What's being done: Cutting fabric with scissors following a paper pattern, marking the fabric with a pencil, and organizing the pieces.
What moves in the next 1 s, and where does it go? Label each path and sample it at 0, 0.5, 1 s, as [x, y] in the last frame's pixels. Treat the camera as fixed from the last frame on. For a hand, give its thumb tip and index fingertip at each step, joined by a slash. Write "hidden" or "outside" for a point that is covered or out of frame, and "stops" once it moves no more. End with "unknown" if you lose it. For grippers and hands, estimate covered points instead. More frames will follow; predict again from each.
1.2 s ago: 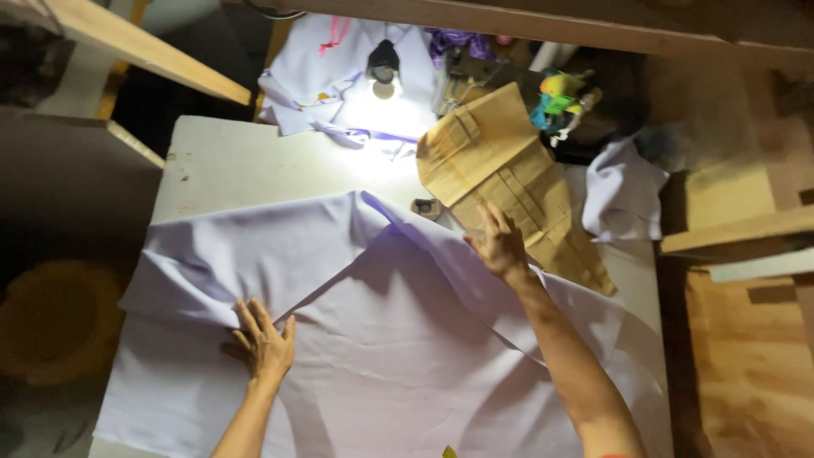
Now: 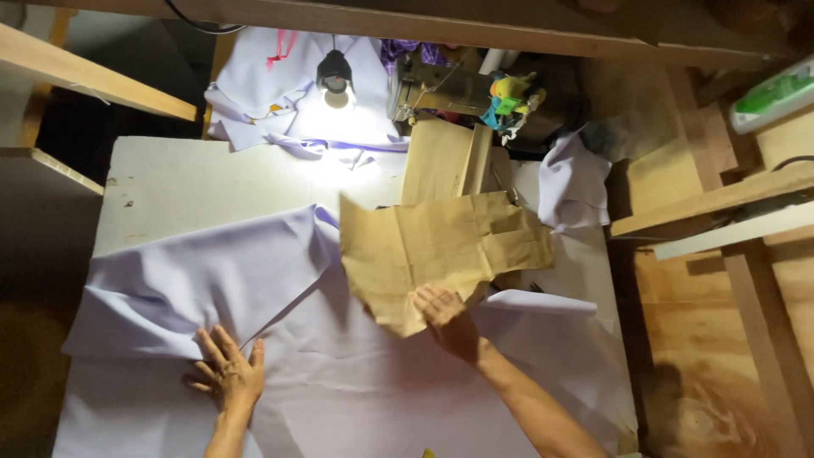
brown paper pattern piece: [439, 252] [411, 303] [427, 285]
right hand: [425, 311]/[413, 298] [403, 302]/[398, 286] [311, 329]/[322, 318]

